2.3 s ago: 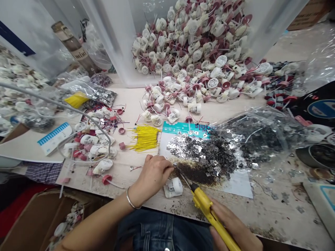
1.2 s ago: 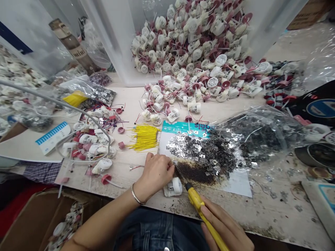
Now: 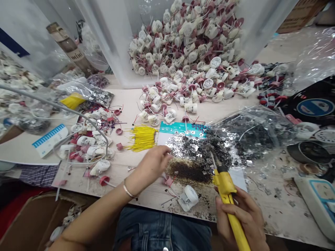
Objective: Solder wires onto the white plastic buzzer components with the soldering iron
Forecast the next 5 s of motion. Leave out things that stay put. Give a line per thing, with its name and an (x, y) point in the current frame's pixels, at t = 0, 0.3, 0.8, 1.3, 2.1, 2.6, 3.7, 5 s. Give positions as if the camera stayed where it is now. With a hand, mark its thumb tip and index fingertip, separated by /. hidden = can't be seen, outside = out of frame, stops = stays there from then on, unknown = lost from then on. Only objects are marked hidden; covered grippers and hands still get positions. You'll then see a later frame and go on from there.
yellow soldering iron: (225, 185) (218, 188) (220, 195) (215, 198) (207, 203) hidden (198, 170) hidden
white plastic buzzer with pink cap: (188, 198) (188, 198) (188, 198) (188, 198) (188, 198) (188, 198) (183, 181) (175, 180)
left hand: (170, 154)/(171, 155) (187, 158)/(188, 161) (188, 160)/(186, 162) (180, 166)/(179, 171) (177, 163)/(177, 167) (173, 165)/(174, 168) (180, 187)/(183, 188) (170, 187)/(172, 190)
right hand: (217, 197)/(218, 206) (212, 202)/(215, 208) (217, 211)/(226, 205) unknown

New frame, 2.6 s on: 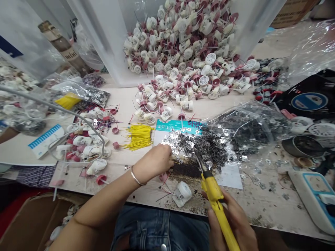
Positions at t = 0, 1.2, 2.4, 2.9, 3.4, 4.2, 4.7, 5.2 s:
yellow soldering iron: hidden (193, 166) hidden hidden (187, 178) (194, 168) (193, 169) (197, 172)
white plastic buzzer with pink cap: (182, 194) (178, 178) (171, 177) (172, 177) (171, 178) (77, 203) hidden hidden
left hand: (169, 162)/(170, 166) (175, 184)/(179, 185) (166, 184)/(168, 187) (166, 184)/(168, 188) (166, 184)/(169, 188) (80, 210)/(85, 197) (161, 137)/(160, 134) (166, 117)/(161, 107)

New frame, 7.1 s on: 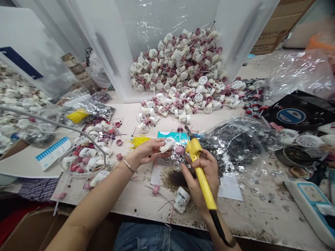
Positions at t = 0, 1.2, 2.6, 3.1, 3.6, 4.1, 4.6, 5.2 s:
yellow soldering iron: (195, 151) (193, 137) (216, 165) (205, 183) (196, 181) (190, 178) (190, 179) (196, 179)
white plastic buzzer with pink cap: (181, 200) (181, 200) (181, 200) (181, 200) (182, 201) (179, 194) (181, 194) (185, 190)
white plastic buzzer with pink cap: (168, 145) (171, 144) (164, 120) stops
right hand: (185, 165)/(193, 168) (180, 144)/(192, 144) (209, 178)/(214, 185) (199, 201)/(206, 209) (191, 199)/(197, 204) (188, 195)/(190, 200) (190, 196)/(190, 201) (193, 195)/(194, 198)

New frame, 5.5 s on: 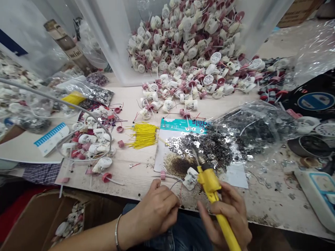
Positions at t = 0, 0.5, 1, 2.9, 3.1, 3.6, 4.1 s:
yellow soldering iron: (209, 183) (205, 179) (196, 170) (238, 203) (208, 179) (203, 174) (196, 172)
left hand: (176, 206)/(178, 209) (181, 187)/(185, 190) (181, 206)/(182, 201) (189, 191)/(186, 179) (186, 194)/(185, 183) (179, 171)/(181, 174) (166, 157)/(168, 157)
right hand: (201, 197)/(207, 210) (194, 195)/(205, 209) (190, 192)/(205, 194) (233, 228)/(238, 219) (211, 193)/(209, 199) (195, 186)/(201, 196) (197, 187)/(198, 196)

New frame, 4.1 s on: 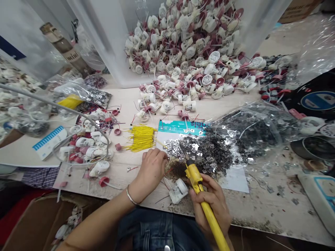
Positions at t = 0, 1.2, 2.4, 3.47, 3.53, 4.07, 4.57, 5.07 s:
yellow soldering iron: (194, 176) (205, 190) (202, 197) (210, 177) (206, 175) (197, 162) stops
left hand: (164, 161)/(166, 160) (173, 172)/(173, 173) (172, 166)/(171, 173) (163, 145)/(163, 147) (163, 145)/(163, 147) (181, 175)/(183, 180) (176, 174)/(180, 179) (172, 173)/(177, 177)
right hand: (194, 193)/(196, 203) (211, 212)/(219, 195) (216, 220)/(207, 205) (207, 193)/(212, 204) (204, 192)/(209, 203) (188, 179)/(198, 183) (190, 179)/(198, 184) (191, 180)/(196, 185)

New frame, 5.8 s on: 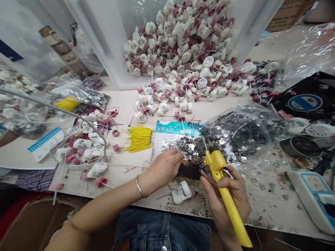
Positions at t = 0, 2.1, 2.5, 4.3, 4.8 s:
yellow soldering iron: (216, 164) (223, 199) (200, 178) hidden hidden
white plastic buzzer with pink cap: (182, 192) (182, 192) (181, 195) (174, 178) (175, 179)
short yellow wire: (184, 161) (179, 169) hidden hidden hidden
left hand: (182, 160)/(184, 165) (174, 172)/(175, 172) (191, 185)/(191, 186) (166, 184)/(170, 191) (167, 186)/(171, 194)
right hand: (203, 179)/(214, 187) (216, 218)/(218, 212) (195, 193)/(202, 207) unknown

